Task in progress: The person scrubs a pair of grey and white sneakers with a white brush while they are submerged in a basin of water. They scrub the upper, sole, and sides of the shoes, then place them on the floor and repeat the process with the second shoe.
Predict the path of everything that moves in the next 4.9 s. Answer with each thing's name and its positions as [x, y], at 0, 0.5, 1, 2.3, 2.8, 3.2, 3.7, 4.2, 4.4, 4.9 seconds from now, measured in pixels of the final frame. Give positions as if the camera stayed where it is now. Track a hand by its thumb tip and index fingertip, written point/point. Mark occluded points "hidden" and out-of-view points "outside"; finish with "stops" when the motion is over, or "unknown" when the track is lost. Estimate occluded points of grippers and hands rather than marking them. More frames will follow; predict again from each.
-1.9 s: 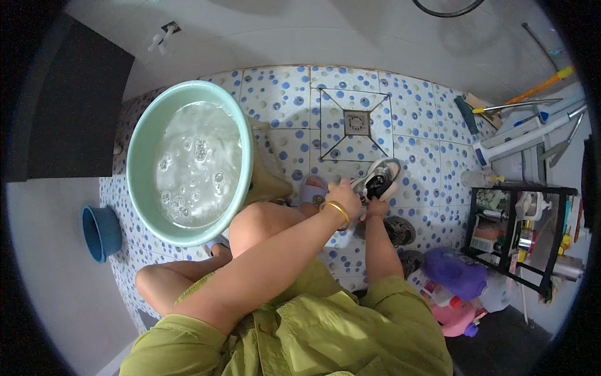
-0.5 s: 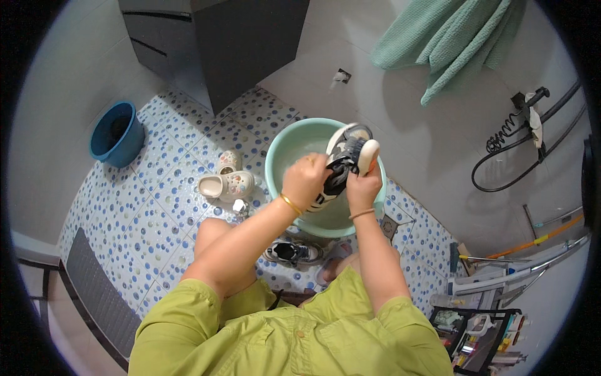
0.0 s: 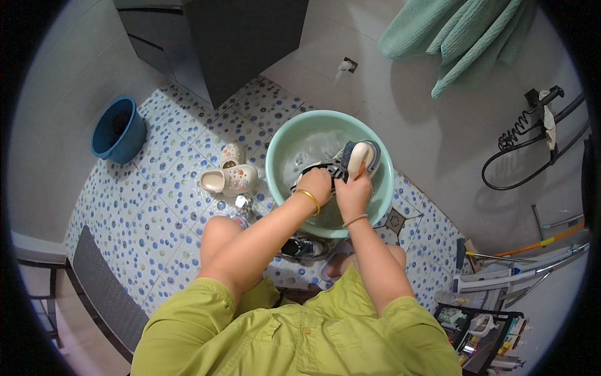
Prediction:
grey and white sneaker: [336, 169] [339, 164] [350, 154] [308, 165] [317, 157] [331, 163] [328, 166] [326, 161] [333, 166] [335, 172]
white scrubbing brush: [356, 164] [365, 173] [367, 178] [350, 168] [354, 168] [354, 156] [366, 151] [366, 157] [361, 146] [360, 151]
left hand: [324, 187]/[322, 183] [339, 167]/[343, 164] [347, 164]/[353, 157] [327, 187]/[330, 174] [324, 177]/[330, 165] [336, 156]/[345, 154] [324, 159]/[337, 153] [323, 159]/[332, 152] [329, 161]/[340, 157] [334, 166]/[344, 164]
right hand: [340, 177]/[352, 168] [345, 176]/[361, 163] [344, 178]/[357, 166] [340, 167]/[347, 163] [346, 162]/[356, 162] [351, 170]/[361, 147] [363, 158]/[373, 138] [362, 163]/[370, 144] [360, 156]/[366, 135] [358, 162]/[360, 142]

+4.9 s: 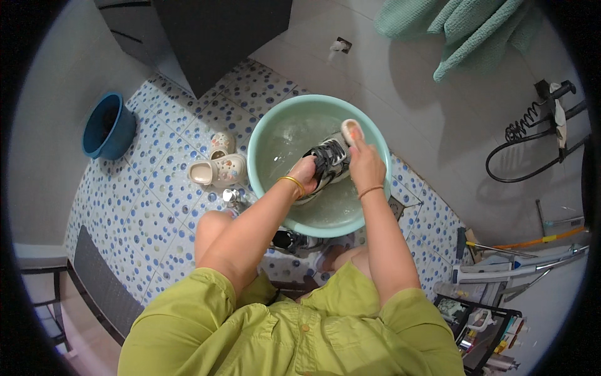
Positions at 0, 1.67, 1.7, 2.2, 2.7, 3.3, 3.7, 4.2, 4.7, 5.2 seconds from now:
grey and white sneaker: [326, 163] [314, 158] [313, 156] [309, 151] [310, 146] [322, 156] [325, 161] [328, 155] [331, 162] [322, 176]
white scrubbing brush: [354, 140] [362, 160] [360, 162] [316, 159] [320, 173] [346, 138] [355, 125] [356, 155] [389, 149] [375, 161]
left hand: [325, 156]/[336, 153] [305, 144]/[319, 140] [303, 141]/[316, 137] [296, 139]/[310, 131] [298, 138]/[311, 128] [312, 137]/[327, 130] [324, 150]/[340, 147] [330, 152]/[344, 151] [330, 166]/[340, 168] [316, 172]/[310, 169]
right hand: [352, 152]/[353, 130] [360, 165]/[368, 146] [358, 169]/[364, 150] [321, 169]/[325, 146] [321, 186]/[331, 158] [341, 148]/[353, 126] [350, 141]/[356, 115] [355, 165]/[355, 138] [387, 144]/[401, 132] [382, 150]/[367, 146]

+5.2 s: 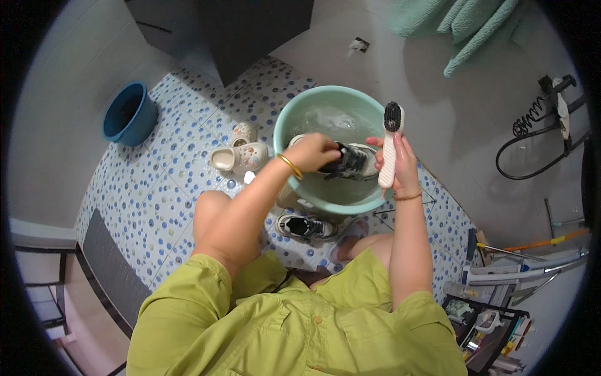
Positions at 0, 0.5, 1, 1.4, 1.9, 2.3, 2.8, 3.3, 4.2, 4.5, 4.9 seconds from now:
grey and white sneaker: [342, 160] [340, 155] [340, 155] [340, 155] [340, 155] [340, 155] [342, 161] [357, 136] [350, 132] [348, 133] [341, 123]
white scrubbing brush: [391, 143] [279, 220] [270, 210] [268, 209] [267, 215] [374, 147] [390, 139] [407, 135] [362, 143] [363, 144] [352, 148]
left hand: [337, 152]/[331, 151] [250, 177]/[249, 165] [257, 183]/[256, 175] [259, 183]/[256, 175] [250, 141]/[250, 146] [338, 114]/[336, 111] [330, 164]/[331, 161] [338, 130]/[353, 128] [343, 124]/[358, 122] [338, 120]/[355, 118] [327, 115]/[344, 109]
right hand: [397, 132]/[384, 129] [270, 212]/[268, 218] [264, 202]/[261, 208] [264, 203]/[260, 208] [266, 210]/[257, 209] [383, 141]/[370, 135] [401, 131]/[389, 129] [407, 133]/[418, 123] [361, 151]/[367, 130] [361, 151]/[369, 127] [353, 152]/[363, 132]

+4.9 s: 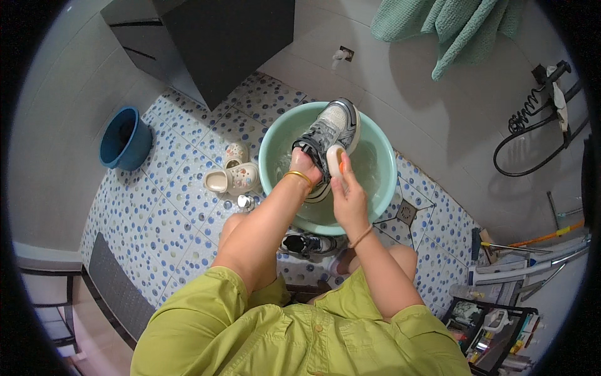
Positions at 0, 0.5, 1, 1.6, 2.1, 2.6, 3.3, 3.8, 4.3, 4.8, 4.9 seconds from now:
grey and white sneaker: [324, 143] [325, 143] [323, 129] [341, 154] [328, 161] [323, 165] [323, 160] [340, 166] [331, 156] [322, 163] [329, 165]
white scrubbing brush: [337, 168] [344, 148] [330, 181] [362, 142] [386, 158] [355, 172] [354, 175] [352, 155] [366, 166] [354, 149] [371, 149]
left hand: [311, 135]/[328, 127] [308, 134]/[322, 123] [301, 130]/[312, 118] [335, 147]/[351, 144] [328, 182]/[332, 177] [323, 187]/[326, 185] [331, 181]/[333, 182] [349, 168]/[357, 173] [349, 151]/[361, 147] [345, 152]/[360, 144] [347, 160]/[360, 158]
right hand: [338, 172]/[347, 150] [342, 159]/[351, 136] [328, 196]/[339, 170] [358, 155]/[367, 131] [384, 164]/[390, 143] [353, 179]/[358, 155] [353, 183]/[361, 155] [347, 168]/[362, 140] [345, 186]/[381, 149] [352, 164]/[373, 130] [358, 158]/[377, 132]

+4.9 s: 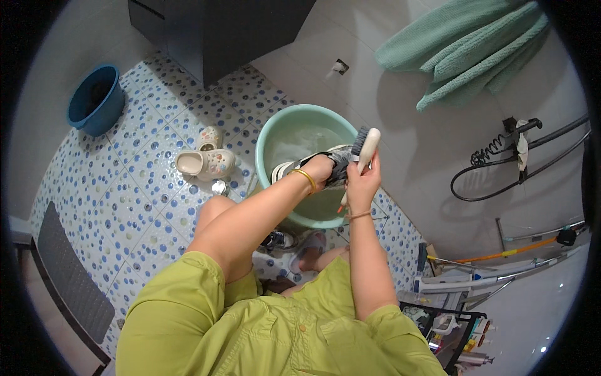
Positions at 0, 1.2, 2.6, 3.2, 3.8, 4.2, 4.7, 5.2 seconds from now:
grey and white sneaker: [327, 164] [333, 177] [334, 169] [324, 167] [318, 173] [320, 172] [328, 165] [330, 144]
white scrubbing brush: [364, 157] [361, 168] [355, 154] [358, 176] [346, 167] [331, 156] [336, 143] [341, 155]
left hand: [339, 163]/[350, 163] [339, 165]/[348, 168] [318, 128]/[348, 155] [325, 168]/[320, 170] [318, 164]/[317, 150] [320, 168]/[323, 149] [330, 176]/[330, 161] [339, 170]/[344, 148]
right hand: [352, 163]/[372, 144] [347, 175]/[355, 158] [351, 155]/[365, 137] [349, 177]/[360, 158] [341, 176]/[354, 149] [330, 166]/[335, 140] [335, 152]/[344, 126] [341, 164]/[350, 135]

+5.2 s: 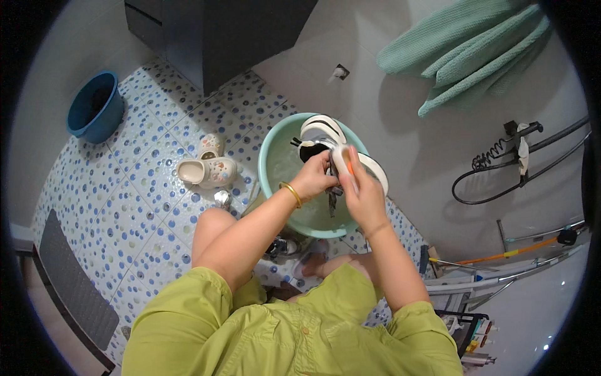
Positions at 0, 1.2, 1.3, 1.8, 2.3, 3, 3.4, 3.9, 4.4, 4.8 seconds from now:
grey and white sneaker: [333, 154] [343, 147] [338, 148] [347, 167] [358, 164] [346, 168] [341, 161] [328, 166] [331, 144] [330, 164]
white scrubbing brush: [346, 167] [363, 172] [357, 156] [334, 125] [403, 154] [373, 169] [367, 150] [370, 140] [365, 178] [374, 160]
left hand: [343, 181]/[347, 158] [345, 175]/[355, 158] [346, 178]/[354, 168] [339, 177]/[340, 177] [343, 168]/[347, 166] [347, 134]/[364, 169] [340, 129]/[377, 146] [341, 133]/[371, 165] [328, 122]/[355, 144] [366, 182]/[360, 181]
right hand: [345, 176]/[354, 146] [360, 175]/[372, 146] [353, 164]/[364, 136] [334, 140]/[345, 106] [394, 142]/[396, 139] [373, 183]/[386, 153] [362, 164]/[377, 133] [367, 155]/[379, 123] [370, 195]/[372, 161] [373, 173]/[380, 142]

